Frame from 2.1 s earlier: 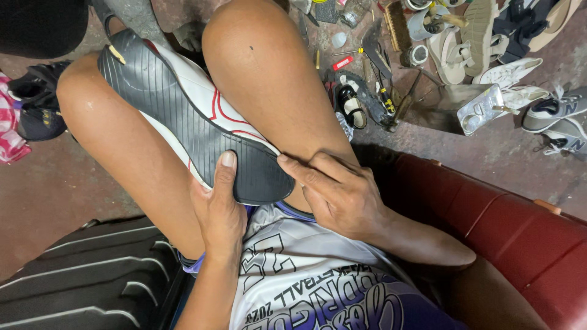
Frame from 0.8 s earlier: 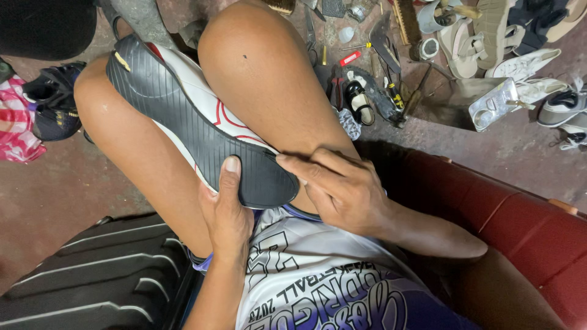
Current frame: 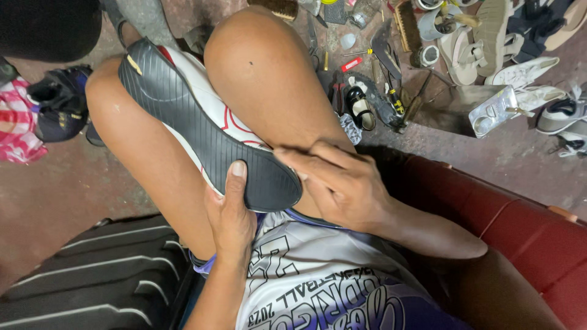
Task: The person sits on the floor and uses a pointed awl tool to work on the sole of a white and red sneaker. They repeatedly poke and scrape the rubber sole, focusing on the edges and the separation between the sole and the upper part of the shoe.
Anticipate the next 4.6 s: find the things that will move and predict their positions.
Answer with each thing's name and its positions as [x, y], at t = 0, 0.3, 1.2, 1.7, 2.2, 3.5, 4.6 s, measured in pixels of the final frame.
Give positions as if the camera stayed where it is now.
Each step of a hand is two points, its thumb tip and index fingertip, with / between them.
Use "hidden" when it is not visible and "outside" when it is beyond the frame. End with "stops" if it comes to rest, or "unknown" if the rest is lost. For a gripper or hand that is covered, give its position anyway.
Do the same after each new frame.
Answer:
awl with wooden handle: [273, 151] [278, 161] [270, 155] [267, 152] [264, 155] [278, 161] [321, 182]
left hand: [239, 163]/[219, 135] [237, 162]/[218, 134] [233, 160]/[220, 134] [227, 160]/[219, 135] [245, 163]/[216, 135] [246, 162]/[215, 136] [251, 175]/[225, 152]
right hand: [305, 174]/[281, 152] [310, 185]/[287, 162] [300, 185]/[279, 158] [306, 174]/[279, 153] [297, 183]/[273, 156] [308, 181]/[288, 161] [313, 179]/[297, 163]

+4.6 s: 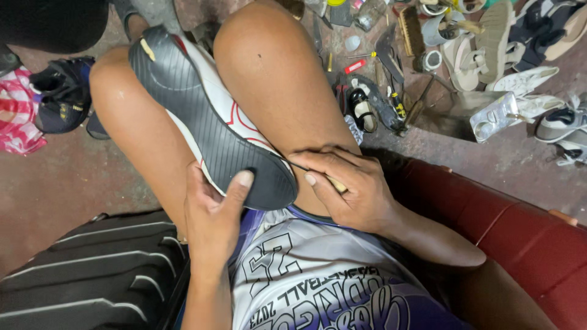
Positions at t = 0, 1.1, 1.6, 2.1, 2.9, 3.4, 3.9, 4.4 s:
white and red sneaker with black sole: [211, 123] [205, 115] [204, 116] [205, 116] [207, 116] [205, 113] stops
awl with wooden handle: [319, 174] [279, 152] [277, 151] [271, 146] [274, 149] [272, 148] [266, 144] [259, 140]
left hand: [249, 166]/[224, 144] [258, 160]/[228, 135] [256, 159]/[230, 136] [259, 159]/[225, 132] stops
right hand: [311, 172]/[296, 155] [310, 173]/[288, 153] [305, 174]/[286, 153] [303, 171]/[282, 148] [307, 171]/[283, 150] [304, 177]/[281, 149] [296, 176]/[276, 146] [291, 170]/[267, 141]

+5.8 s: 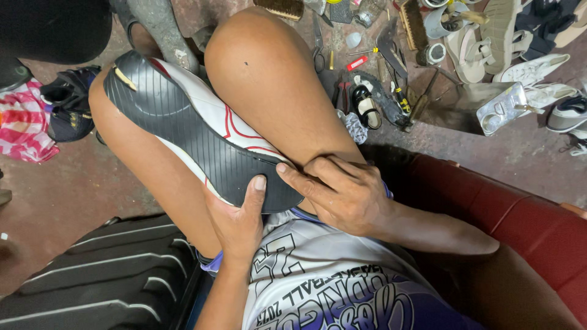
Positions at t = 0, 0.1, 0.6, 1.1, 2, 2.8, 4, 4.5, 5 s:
white and red sneaker with black sole: [204, 136] [203, 135] [206, 137] [202, 133] [203, 133] [198, 132] [171, 125] [153, 104] [240, 98]
awl with wooden handle: [275, 164] [273, 163] [269, 164] [259, 156] [263, 159] [249, 151] [316, 122] [295, 91] [320, 47]
left hand: [262, 176]/[232, 151] [262, 176]/[231, 151] [265, 178]/[237, 154] [265, 172]/[232, 154] [204, 155]/[173, 110] [206, 161]/[157, 116] [152, 155]/[179, 110] [147, 134]/[151, 86] [222, 137]/[227, 156]
right hand: [305, 196]/[283, 167] [301, 197]/[281, 166] [301, 202]/[276, 165] [296, 188]/[266, 158] [299, 184]/[269, 163] [284, 177]/[255, 155] [301, 138]/[308, 130] [278, 109]/[286, 91] [307, 63]/[311, 50]

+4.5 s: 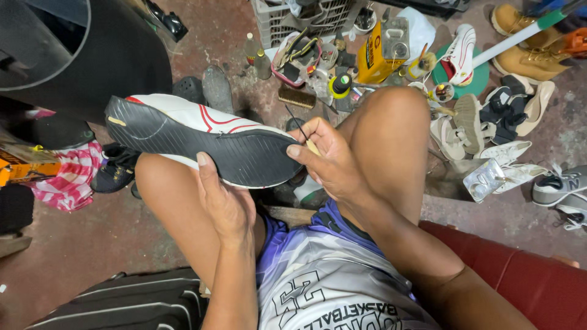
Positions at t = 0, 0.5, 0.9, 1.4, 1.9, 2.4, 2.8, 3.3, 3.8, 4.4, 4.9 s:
white and red sneaker with black sole: [205, 140] [263, 144] [303, 154] [289, 160] [287, 154] [288, 151] [289, 165] [289, 174] [225, 205] [211, 203] [212, 205]
awl with wooden handle: [305, 138] [323, 112] [328, 109] [318, 108] [322, 134] [326, 137] [319, 142] [349, 169] [251, 188] [231, 184] [231, 183]
left hand: [199, 159]/[203, 130] [244, 175]/[245, 193] [295, 151]/[289, 128] [272, 145]/[272, 145] [266, 147]/[265, 144] [264, 148]/[267, 142] [289, 159]/[282, 145] [283, 158]/[275, 141] [209, 201]/[195, 186] [199, 197]/[184, 185] [212, 195]/[188, 187]
right hand: [292, 149]/[298, 139] [314, 121]/[317, 115] [316, 116]/[314, 118] [317, 112]/[305, 117] [310, 144]/[305, 127] [311, 147]/[307, 126] [305, 147]/[298, 133] [345, 169]/[337, 146] [281, 207]/[256, 185] [266, 206]/[237, 181] [265, 213]/[238, 180]

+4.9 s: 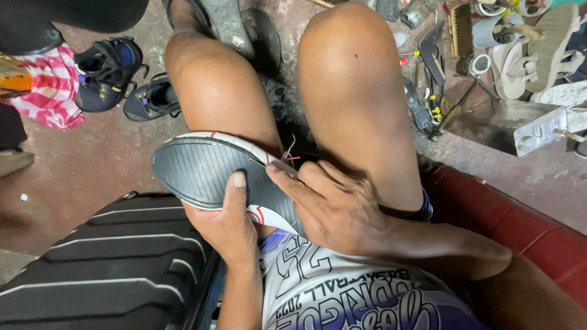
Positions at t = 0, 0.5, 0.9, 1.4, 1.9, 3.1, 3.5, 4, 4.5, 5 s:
white and red sneaker with black sole: [235, 181] [238, 176] [234, 174] [236, 170] [237, 168] [235, 167] [233, 167] [234, 168] stops
awl with wooden handle: [262, 164] [264, 161] [261, 157] [259, 151] [254, 149] [250, 145] [245, 144] [242, 142] [237, 141] [235, 140]
left hand: [236, 171]/[203, 154] [238, 166]/[202, 151] [241, 164]/[208, 151] [245, 162]/[215, 149] [244, 160]/[220, 149] [243, 156]/[218, 143] [242, 157]/[214, 144] [245, 159]/[220, 145] stops
right hand: [302, 202]/[274, 165] [299, 196]/[273, 162] [295, 190]/[269, 157] [289, 180]/[263, 152] [286, 174]/[259, 150] [286, 169]/[258, 145] [281, 167]/[255, 146] [277, 166]/[249, 144] [272, 165]/[244, 141] [269, 166]/[240, 141]

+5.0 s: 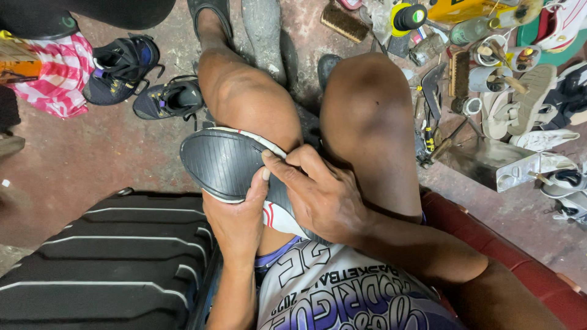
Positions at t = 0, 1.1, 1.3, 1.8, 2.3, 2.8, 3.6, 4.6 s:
white and red sneaker with black sole: [253, 180] [263, 188] [260, 192] [264, 189] [263, 185] [262, 184] [258, 182] [256, 181]
awl with wooden handle: [260, 152] [262, 153] [263, 156] [279, 165] [286, 165] [284, 162] [275, 154] [266, 150]
left hand: [266, 171]/[237, 155] [262, 173]/[237, 155] [261, 177]/[234, 158] [273, 178]/[233, 158] [276, 179]/[241, 160] [276, 177]/[241, 158] [276, 177]/[249, 162] [278, 177]/[253, 161]
right hand: [289, 179]/[268, 154] [290, 170]/[268, 156] [293, 168]/[271, 158] [307, 187]/[287, 164] [315, 195]/[295, 168] [313, 192]/[293, 166] [303, 182]/[284, 157] [294, 176]/[273, 152]

